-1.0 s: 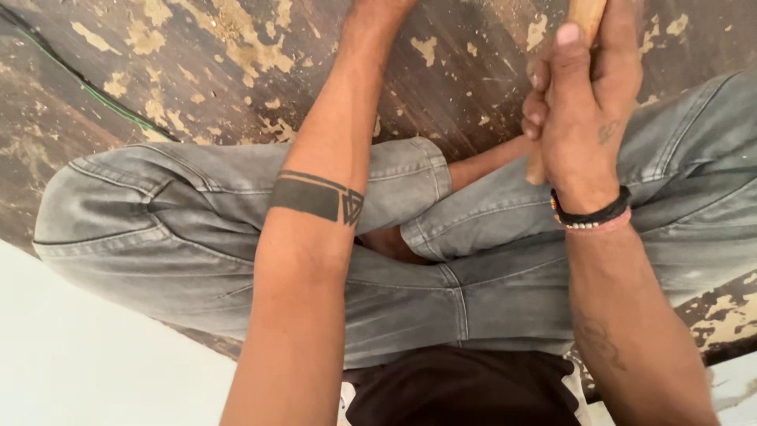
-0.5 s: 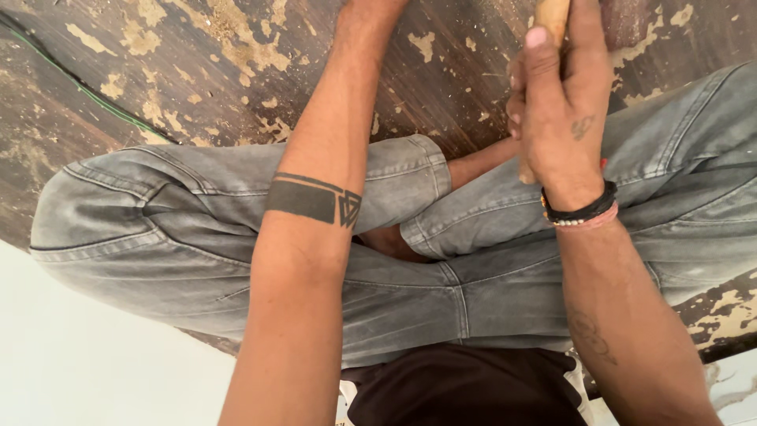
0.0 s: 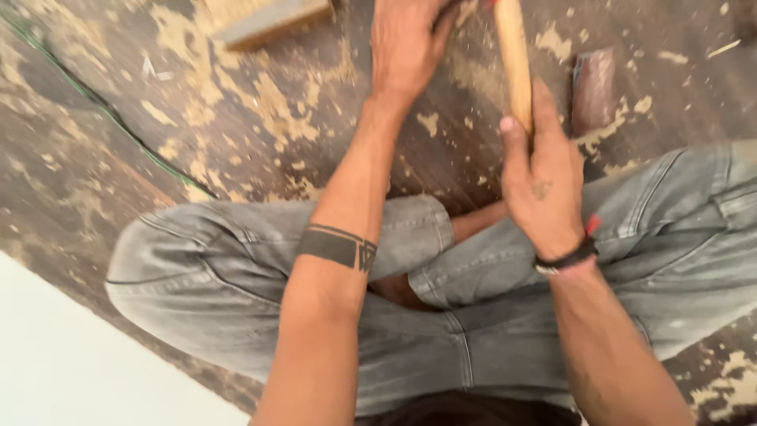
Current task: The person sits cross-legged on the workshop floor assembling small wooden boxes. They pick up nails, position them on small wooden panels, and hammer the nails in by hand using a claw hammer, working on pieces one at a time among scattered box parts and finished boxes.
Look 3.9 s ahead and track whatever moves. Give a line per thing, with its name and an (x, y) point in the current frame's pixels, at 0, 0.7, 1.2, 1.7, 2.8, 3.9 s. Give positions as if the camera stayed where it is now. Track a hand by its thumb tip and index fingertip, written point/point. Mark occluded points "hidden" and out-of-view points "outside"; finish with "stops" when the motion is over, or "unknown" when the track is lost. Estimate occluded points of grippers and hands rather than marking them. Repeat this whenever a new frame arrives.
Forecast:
wooden-handled hammer with red band: (515, 62) (518, 53) (531, 51) (574, 63) (555, 67) (549, 80)
left hand: (460, 9)/outside (461, 6)/outside (460, 15)/outside outside outside outside
right hand: (511, 122)/(532, 82) (511, 117)/(531, 81) (517, 126)/(528, 92) (551, 109)/(543, 83) (539, 110)/(523, 96) (539, 108)/(523, 95)

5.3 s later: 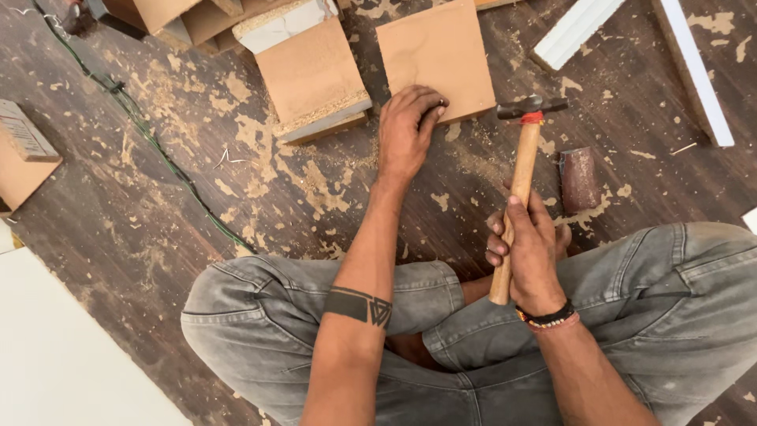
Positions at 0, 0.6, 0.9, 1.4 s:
wooden-handled hammer with red band: (523, 172) (494, 158) (488, 154) (512, 163)
right hand: (515, 200)/(504, 182) (489, 203)/(509, 170) (487, 199)/(505, 169) (496, 206)/(507, 184)

